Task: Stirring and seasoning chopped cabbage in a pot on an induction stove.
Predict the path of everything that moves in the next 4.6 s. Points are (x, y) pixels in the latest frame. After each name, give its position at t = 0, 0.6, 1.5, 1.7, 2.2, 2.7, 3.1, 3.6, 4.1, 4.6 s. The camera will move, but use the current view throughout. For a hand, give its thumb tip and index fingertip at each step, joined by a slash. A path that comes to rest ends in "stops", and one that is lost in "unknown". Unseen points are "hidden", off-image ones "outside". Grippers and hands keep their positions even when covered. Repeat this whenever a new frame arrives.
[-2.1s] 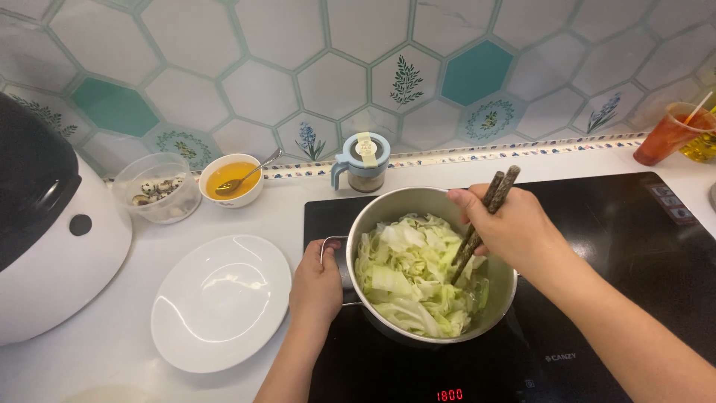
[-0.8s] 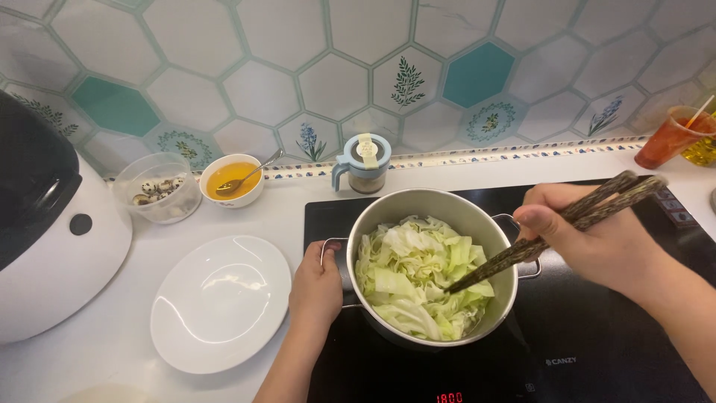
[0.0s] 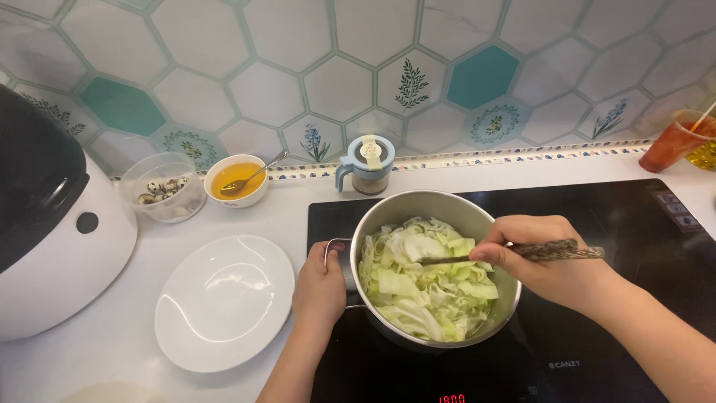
pair of dark wooden chopsticks: (512, 255) (482, 264) (561, 232) (535, 249) (470, 245) (474, 265) (474, 244) (457, 250) (455, 245) (480, 234)
right hand: (475, 255)/(481, 255) (460, 269)/(459, 262) (537, 221)/(540, 227) (499, 241)/(510, 244) (450, 248)/(456, 246) (453, 281)/(456, 275) (445, 240)/(456, 244) (432, 254)/(439, 259) (433, 257)/(438, 253) (459, 238)/(467, 237)

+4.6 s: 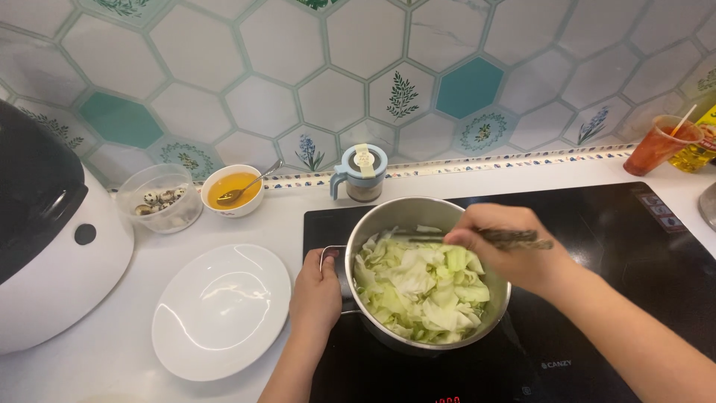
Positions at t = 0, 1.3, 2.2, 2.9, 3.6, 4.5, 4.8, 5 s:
pair of dark wooden chopsticks: (470, 237) (359, 297) (225, 306) (229, 315) stops
seasoning jar with blue lid and handle: (362, 174) (362, 174) (360, 175) (371, 144) (405, 212) (418, 224) (423, 224) (399, 214)
small blue-handled seasoning spoon: hidden hidden hidden hidden (428, 212) (442, 217) (453, 211) (486, 216)
left hand: (328, 257)/(332, 255) (320, 242)/(352, 250) (248, 324)/(225, 305) (328, 143)/(340, 176) (358, 201)/(380, 223) (377, 205)/(391, 225) (378, 205)/(391, 226) (354, 195)/(372, 204)
right hand: (450, 241)/(458, 241) (334, 348)/(339, 313) (356, 193)/(369, 144) (368, 172)/(382, 92) (433, 218)/(424, 192) (455, 207)/(450, 214) (483, 201)/(473, 206) (523, 206)/(511, 207)

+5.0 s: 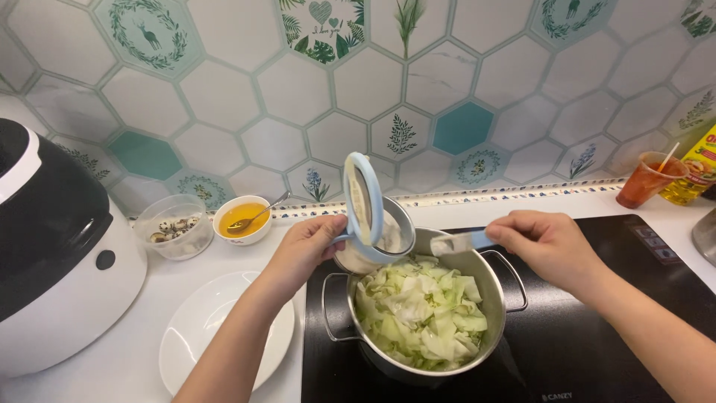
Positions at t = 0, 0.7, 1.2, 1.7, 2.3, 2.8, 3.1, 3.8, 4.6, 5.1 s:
pair of dark wooden chopsticks: (222, 338) (222, 338) hidden hidden (208, 333) (379, 274) (507, 287) (497, 303) (499, 276) (497, 299)
seasoning jar with blue lid and handle: (376, 237) (387, 234) (356, 195) (350, 201) (361, 204) stops
small blue-handled seasoning spoon: (463, 241) (440, 218) hidden hidden hidden hidden hidden hidden hidden hidden
left hand: (339, 220)/(356, 229) (352, 215)/(369, 225) (335, 176)/(335, 191) (328, 189)/(317, 198) (208, 337)/(207, 335) (356, 232)/(372, 242) (341, 275)/(333, 270) outside (357, 391)/(345, 402) (327, 286)/(324, 287)
right hand: (495, 231)/(486, 232) (476, 204)/(470, 205) (386, 174)/(387, 160) (360, 191)/(367, 189) (398, 210)/(386, 202) (397, 321)/(369, 270) (495, 269)/(490, 270) (481, 288)/(483, 303) (489, 265)/(488, 266) (490, 306)/(498, 297)

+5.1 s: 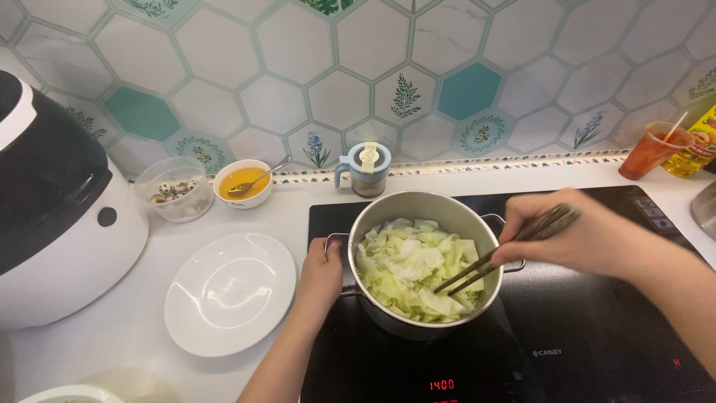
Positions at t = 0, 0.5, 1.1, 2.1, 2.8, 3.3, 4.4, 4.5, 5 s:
pair of dark wooden chopsticks: (507, 249) (516, 227) (507, 235) (411, 272) (438, 239) (446, 230) (461, 222) (485, 204) (469, 209)
right hand: (500, 253)/(509, 246) (502, 224)/(512, 228) (498, 225)/(508, 232) (401, 277)/(413, 275) (434, 248)/(433, 241) (438, 236)/(441, 231) (446, 198)/(450, 216) (475, 172)/(478, 195) (456, 171)/(463, 202)

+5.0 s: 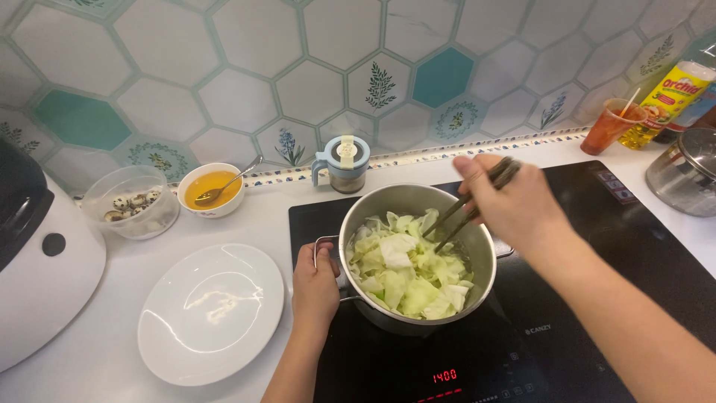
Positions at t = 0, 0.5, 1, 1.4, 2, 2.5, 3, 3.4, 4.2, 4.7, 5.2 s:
pair of dark wooden chopsticks: (472, 204) (461, 217) (457, 219) (468, 228) (463, 250) (498, 200) (468, 231) (434, 263) (430, 233) (412, 241) (459, 207)
right hand: (458, 165)/(464, 196) (446, 192)/(452, 212) (437, 183)/(439, 203) (442, 189)/(459, 222) (454, 246)/(456, 246) (486, 175)/(500, 185) (454, 221)/(468, 229) (426, 265)/(429, 265) (413, 237)/(415, 238) (406, 243)/(409, 241) (457, 189)/(457, 206)

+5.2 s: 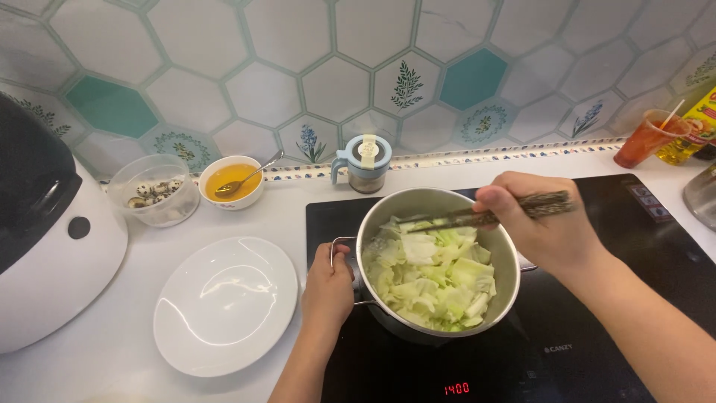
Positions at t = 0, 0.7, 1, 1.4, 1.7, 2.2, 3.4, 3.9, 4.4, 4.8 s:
pair of dark wooden chopsticks: (484, 216) (474, 223) (452, 234) (458, 244) (504, 211) (503, 206) (522, 231) (508, 204) (510, 239) (490, 243)
right hand: (484, 197)/(482, 215) (445, 216)/(462, 221) (441, 235)/(454, 235) (439, 236)/(455, 242) (482, 190)/(487, 204) (483, 174)/(487, 198) (505, 187)/(504, 205) (502, 162)/(495, 186) (489, 220)/(494, 231) (468, 241)/(477, 239)

